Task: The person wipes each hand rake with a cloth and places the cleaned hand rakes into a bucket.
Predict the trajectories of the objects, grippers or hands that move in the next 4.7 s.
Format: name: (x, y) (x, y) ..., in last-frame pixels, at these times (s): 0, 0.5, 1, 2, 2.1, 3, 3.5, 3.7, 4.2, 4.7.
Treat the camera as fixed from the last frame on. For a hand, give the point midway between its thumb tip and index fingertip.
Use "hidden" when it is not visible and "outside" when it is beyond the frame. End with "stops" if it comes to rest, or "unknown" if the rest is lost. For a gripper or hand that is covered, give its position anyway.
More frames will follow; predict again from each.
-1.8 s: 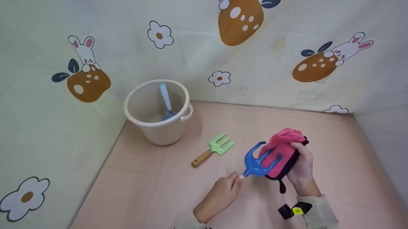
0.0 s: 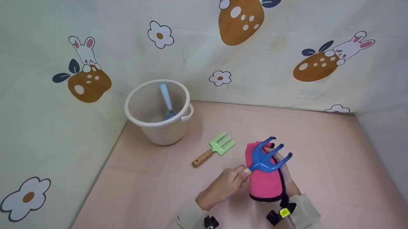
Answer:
blue hand rake with yellow handle: (257, 165) (257, 168) (255, 171) (251, 173) (251, 173) (244, 161) (242, 162) (242, 163) (242, 165) (244, 170)
pink cloth with black trim: hidden hidden (271, 168) (278, 163) (278, 162) (264, 163) (257, 168) (256, 168) (250, 161) (252, 156)
left hand: (246, 178) (244, 181) (241, 183) (239, 184) (239, 184) (236, 175) (238, 175) (237, 177) (235, 178) (235, 184)

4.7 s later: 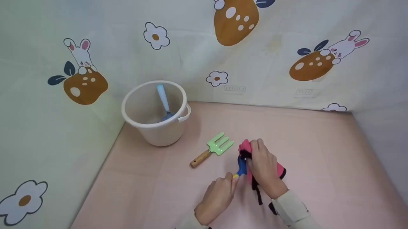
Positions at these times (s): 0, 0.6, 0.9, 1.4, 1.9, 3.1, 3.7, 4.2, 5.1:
blue hand rake with yellow handle: (242, 170) (239, 171) (230, 165) (230, 165) (234, 165) (237, 166) (239, 165) (235, 157) (250, 164)
pink cloth with black trim: (249, 156) (254, 151) (267, 156) (246, 171) (248, 166) (253, 160) (255, 156) (264, 163) (254, 169)
left hand: (233, 184) (229, 185) (223, 179) (227, 176) (229, 178) (230, 181) (231, 178) (229, 172) (239, 177)
right hand: (248, 151) (255, 148) (267, 147) (241, 164) (248, 160) (252, 154) (255, 152) (263, 145) (256, 147)

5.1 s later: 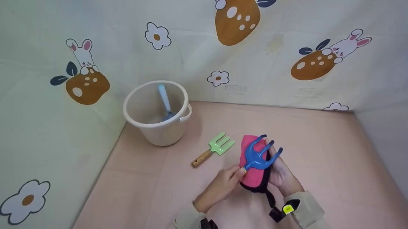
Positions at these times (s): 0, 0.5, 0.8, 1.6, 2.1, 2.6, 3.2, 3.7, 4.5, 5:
blue hand rake with yellow handle: (251, 163) (253, 166) (253, 168) (249, 166) (250, 165) (226, 155) (183, 121) (153, 105) (151, 119) (149, 119)
pink cloth with black trim: (256, 169) (259, 172) (263, 171) (275, 155) (279, 155) (281, 160) (283, 164) (286, 167) (286, 169) (285, 170)
left hand: (241, 177) (242, 178) (240, 179) (238, 178) (238, 177) (217, 168) (175, 136) (141, 111) (143, 105) (135, 101)
right hand: (258, 147) (262, 146) (266, 144) (273, 137) (277, 137) (288, 142) (289, 147) (291, 149) (291, 151) (290, 153)

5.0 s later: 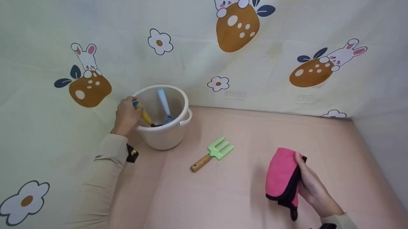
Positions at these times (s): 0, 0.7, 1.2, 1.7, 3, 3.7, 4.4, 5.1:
green hand fork with wooden handle: (214, 152) (214, 152) (213, 153) (213, 153) (231, 150) (235, 156) (236, 160) (235, 167)
pink cloth with black trim: (284, 176) (279, 176) (278, 178) (280, 177) (261, 173) (248, 171) (251, 167) (268, 157)
left hand: (137, 104) (173, 129) (203, 160) (207, 162) (229, 162) (233, 172) (232, 171) (231, 177)
right hand: (288, 158) (284, 160) (282, 161) (284, 161) (256, 158) (245, 161) (249, 159) (269, 149)

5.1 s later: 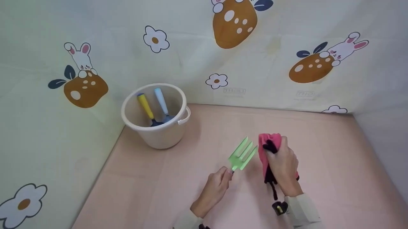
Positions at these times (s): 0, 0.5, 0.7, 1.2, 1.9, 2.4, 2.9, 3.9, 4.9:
pink cloth with black trim: (268, 155) (256, 168) (252, 169) (244, 164) (244, 165) (247, 156) (256, 150) (247, 163) (244, 161)
right hand: (268, 146) (252, 157) (246, 161) (239, 161) (238, 163) (243, 158) (253, 150) (242, 161) (240, 159)

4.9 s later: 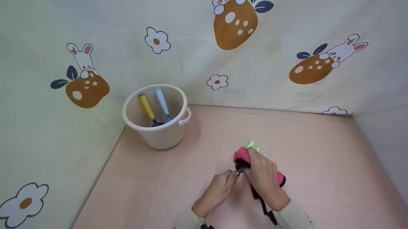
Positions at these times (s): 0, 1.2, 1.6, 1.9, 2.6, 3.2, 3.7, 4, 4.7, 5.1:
green hand fork with wooden handle: (239, 170) (238, 167) (238, 168) (240, 168) (236, 163) (240, 153) (240, 152) (242, 153) (242, 156) (243, 158)
pink cloth with black trim: (244, 161) (252, 153) (257, 146) (262, 146) (273, 157) (252, 175) (251, 175) (252, 176) (256, 172) (260, 169)
left hand: (234, 179) (232, 176) (232, 177) (234, 178) (231, 173) (235, 165) (236, 165) (236, 166) (237, 168) (238, 169)
right hand: (241, 159) (249, 148) (254, 144) (259, 142) (272, 144) (250, 156) (250, 157) (252, 158) (259, 154) (264, 151)

